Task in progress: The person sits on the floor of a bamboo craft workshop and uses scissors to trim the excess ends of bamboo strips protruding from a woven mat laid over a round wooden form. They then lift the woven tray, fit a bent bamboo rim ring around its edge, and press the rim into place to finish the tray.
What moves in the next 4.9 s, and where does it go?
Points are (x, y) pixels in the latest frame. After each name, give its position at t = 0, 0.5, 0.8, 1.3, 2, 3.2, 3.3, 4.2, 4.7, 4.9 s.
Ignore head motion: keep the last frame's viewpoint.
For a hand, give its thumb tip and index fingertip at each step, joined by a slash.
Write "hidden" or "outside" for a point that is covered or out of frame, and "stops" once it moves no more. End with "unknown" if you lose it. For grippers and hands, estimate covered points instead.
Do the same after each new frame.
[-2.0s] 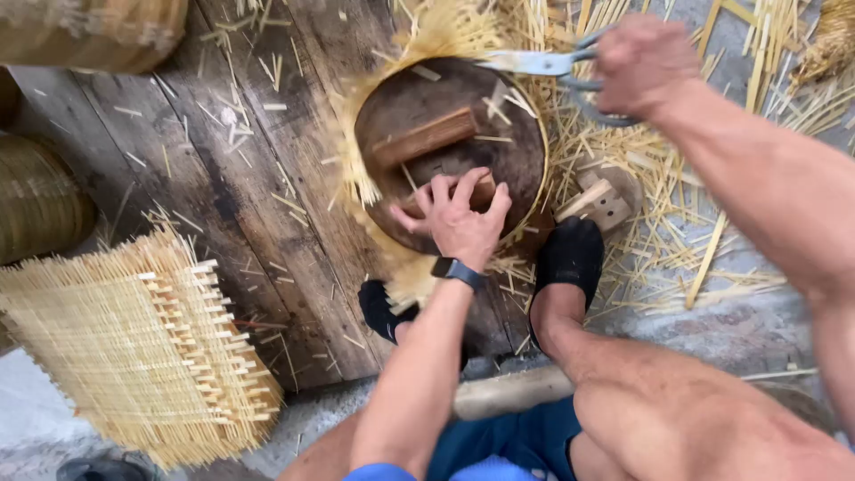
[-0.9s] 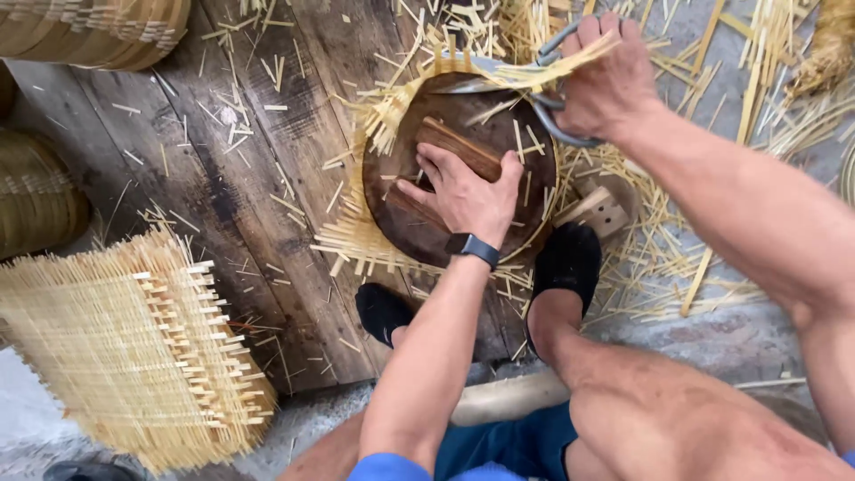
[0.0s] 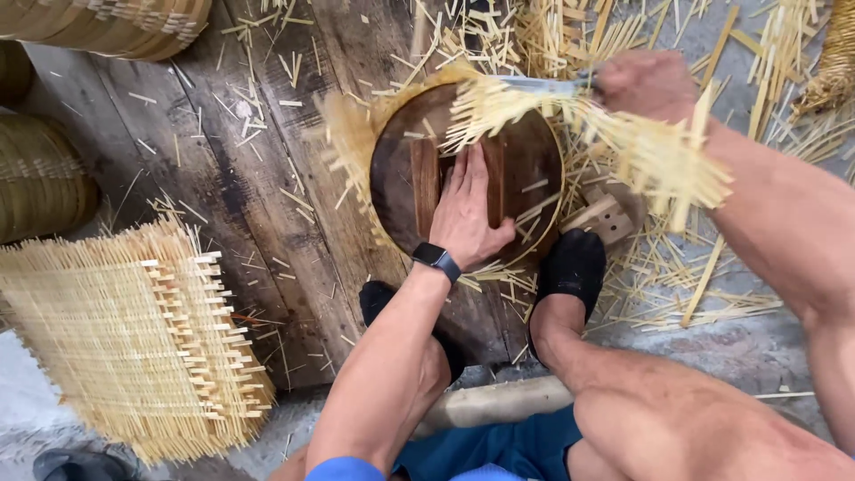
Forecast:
large grey metal scissors: (568, 88) (564, 84) (549, 80) (550, 83) (577, 87) (515, 97) (518, 90) (646, 136) outside (645, 66)
round dark wooden form with two handles: (465, 176) (460, 173) (457, 178) (454, 179) (441, 181) (445, 185) (446, 182) (445, 178) (454, 175) (454, 175)
round woven bamboo tray: (465, 174) (461, 172) (459, 177) (456, 179) (444, 181) (448, 185) (450, 182) (448, 178) stops
long woven bamboo offcut strip: (628, 140) (670, 163) (672, 135) (671, 110) (664, 102) (607, 92) (617, 67) hidden hidden (752, 14)
left hand: (507, 222)/(471, 143) (490, 224)/(484, 164) (475, 230)/(494, 167) (466, 233)/(500, 193) (472, 156)/(390, 171) (499, 183)/(417, 149) (502, 183)/(417, 145) (499, 213)/(441, 137) (485, 184)/(451, 137) (440, 89)/(426, 65)
right hand: (585, 92)/(622, 80) (601, 90)/(633, 87) (573, 81)/(598, 75) (570, 80)/(599, 78) (617, 97)/(636, 82) (573, 100)/(589, 84) (574, 106)/(590, 97) (635, 158)/(669, 160) (652, 10)/outside (634, 107)/(678, 88)

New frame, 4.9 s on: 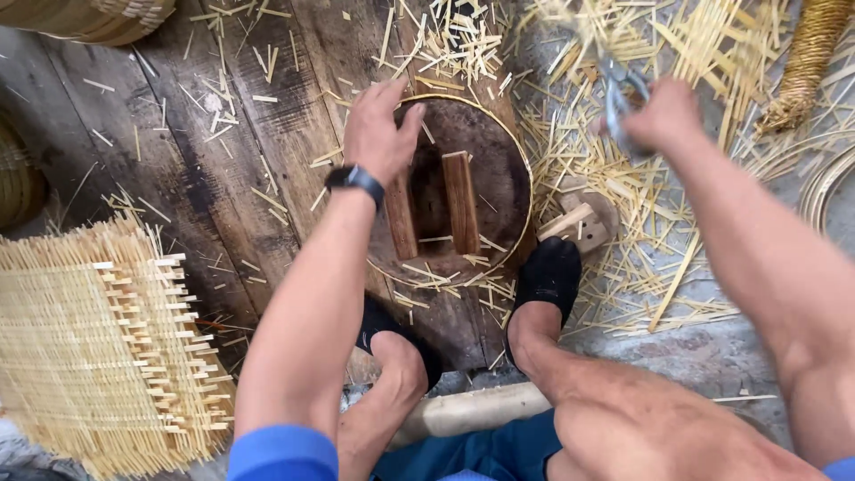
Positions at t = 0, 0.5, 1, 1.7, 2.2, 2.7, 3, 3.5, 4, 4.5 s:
large grey metal scissors: (617, 87) (595, 101) stops
round dark wooden form with two handles: (438, 190) (438, 190) (446, 209) (440, 202) (436, 151) (433, 179) (425, 145) (453, 142) (504, 183) (406, 142)
round woven bamboo tray: (438, 190) (437, 198) (449, 206) (444, 197) (436, 149) (433, 178) (375, 149) (407, 143) (277, 144) (408, 168)
left hand: (419, 104)/(405, 79) (475, 104)/(450, 99) (365, 176)/(357, 177) (371, 235)/(371, 244) (426, 237)/(426, 239) (367, 222)/(367, 222) (360, 227)/(312, 182) (362, 196)/(356, 143) (78, 156)/(145, 175) (284, 120)/(293, 166)
right hand: (606, 124)/(646, 107) (521, 167)/(528, 172) (535, 205)/(538, 201) (535, 198)/(541, 199) (531, 157)/(540, 158) (418, 190)/(445, 161) (422, 192)/(443, 156) (436, 202)/(445, 151) (551, 202)/(521, 184) (510, 270)/(503, 257)

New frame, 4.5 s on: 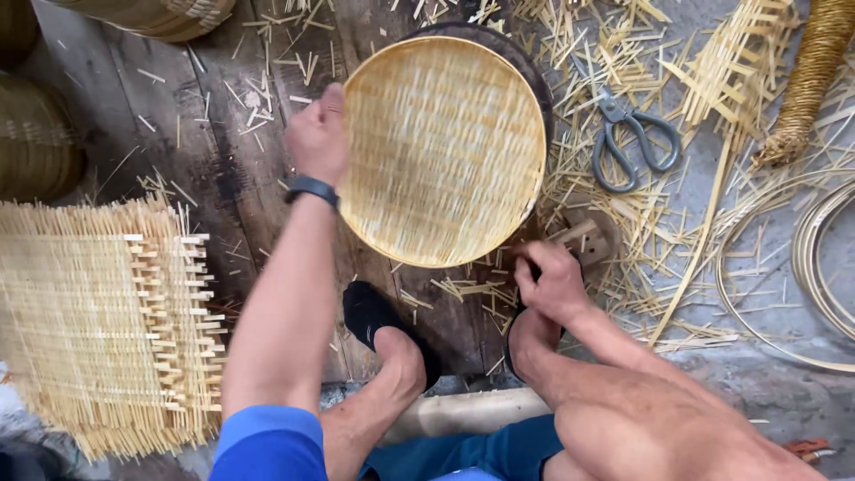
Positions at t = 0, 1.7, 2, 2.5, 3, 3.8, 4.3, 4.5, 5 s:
square woven bamboo mat: (101, 321) (101, 321) (101, 321) (73, 369) (36, 368) (461, 110) (488, 114) (491, 119) (482, 126)
right hand: (521, 259)/(515, 246) (526, 250)/(524, 244) (517, 256)/(512, 251) (523, 242)/(519, 235) (517, 233)/(512, 225) (581, 120)/(584, 106) (597, 143)/(599, 128) (597, 136)/(600, 126) (710, 184)/(735, 176)

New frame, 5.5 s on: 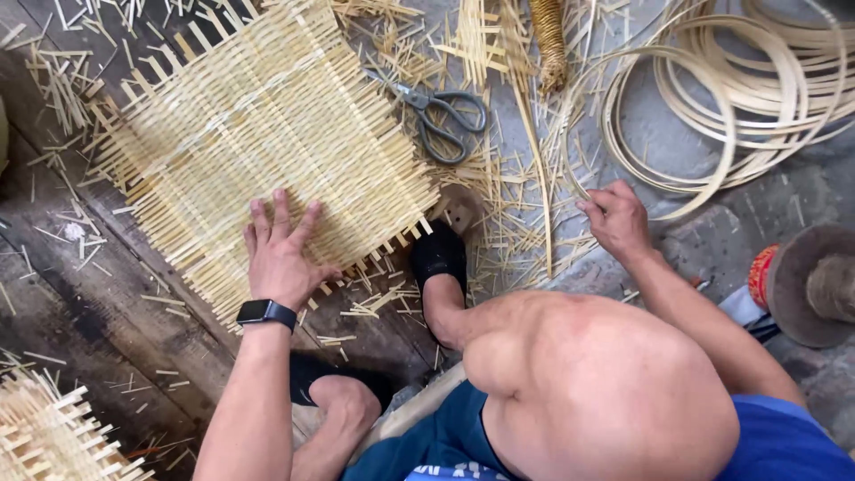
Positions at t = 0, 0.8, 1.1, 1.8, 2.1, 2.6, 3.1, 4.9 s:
square woven bamboo mat: (265, 154) (265, 154) (265, 154) (265, 154) (265, 154) (265, 154) (265, 154) (291, 154)
thin bamboo rim ring: (695, 100) (690, 112) (620, 148) (243, 235) (278, 235) (285, 190) (293, 181) (298, 159)
left hand: (338, 270)/(317, 200) (338, 260)/(310, 210) (303, 214)/(278, 185) (85, 266)/(142, 277) (138, 244)/(171, 268) (217, 233)/(201, 224) (233, 229)/(222, 227) (233, 105)/(230, 108)
right hand: (582, 201)/(585, 192) (617, 181)/(623, 178) (558, 212)/(555, 200) (323, 63)/(334, 103) (328, 75)/(375, 101) (365, 119)/(360, 101) (363, 98)/(365, 94) (306, 253)/(272, 222)

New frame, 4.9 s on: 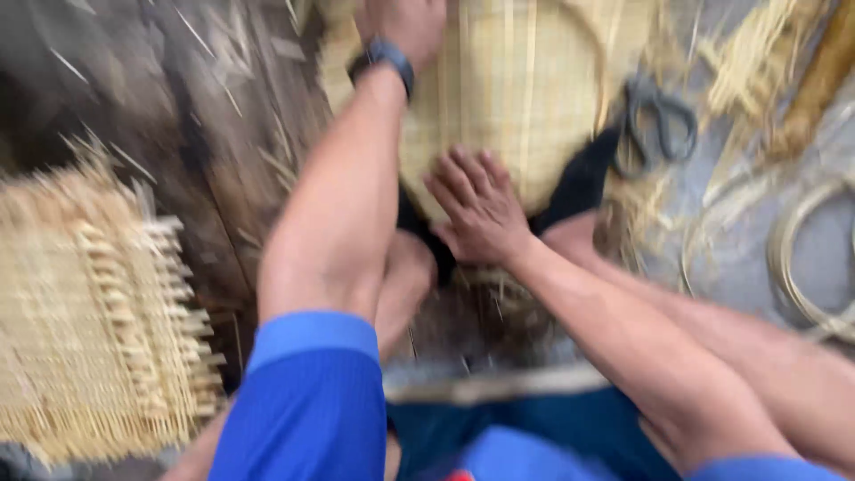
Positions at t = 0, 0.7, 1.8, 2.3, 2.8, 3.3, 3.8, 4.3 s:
square woven bamboo mat: (501, 100) (481, 127) (481, 130) (474, 125) (471, 140) (471, 140) (519, 43) (494, 142)
thin bamboo rim ring: (497, 107) (488, 124) (486, 130) (476, 121) (471, 140) (471, 140) (520, 35) hidden
left hand: outside outside/(434, 8) outside/(428, 3) (378, 26)/(374, 61) (324, 67)/(334, 85) (350, 150)/(338, 148) (289, 109)/(311, 83) (474, 127)/(389, 86)

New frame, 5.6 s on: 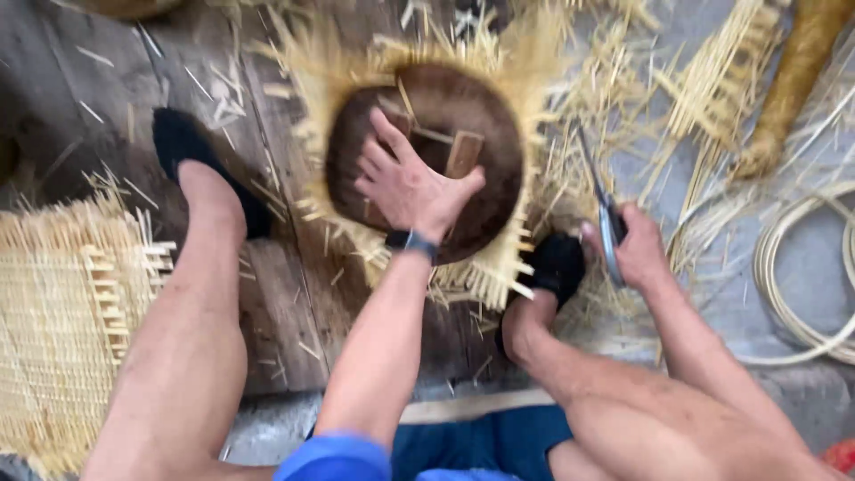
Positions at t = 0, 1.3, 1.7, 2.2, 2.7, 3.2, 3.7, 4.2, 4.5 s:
large grey metal scissors: (605, 214) (543, 116) (535, 113) (545, 109) (551, 117) (548, 118) (525, 127) (519, 118) (537, 116)
round dark wooden form with two handles: (423, 160) (446, 173) (448, 177) (449, 167) (452, 177) (449, 180) (438, 194) (443, 192) (442, 183)
square woven bamboo mat: (427, 160) (448, 170) (448, 174) (449, 163) (451, 173) (447, 178) (436, 190) (440, 187) (441, 180)
thin bamboo rim ring: hidden (449, 174) (451, 177) (453, 168) (455, 178) (452, 182) (441, 194) (446, 192) (445, 183)
left hand: (473, 166)/(373, 107) (484, 179)/(392, 114) (484, 195)/(413, 108) (494, 200)/(423, 117) (497, 210)/(452, 123) (488, 237)/(483, 145) (488, 174)/(403, 153) (491, 204)/(435, 142) (487, 219)/(450, 144)
right hand: (584, 228)/(612, 220) (589, 128)/(602, 125) (583, 128)/(601, 131) (595, 125)/(604, 122) (596, 133)/(606, 126) (578, 131)/(600, 122) (537, 151)/(578, 152) (551, 140)/(576, 120) (569, 126)/(582, 125)

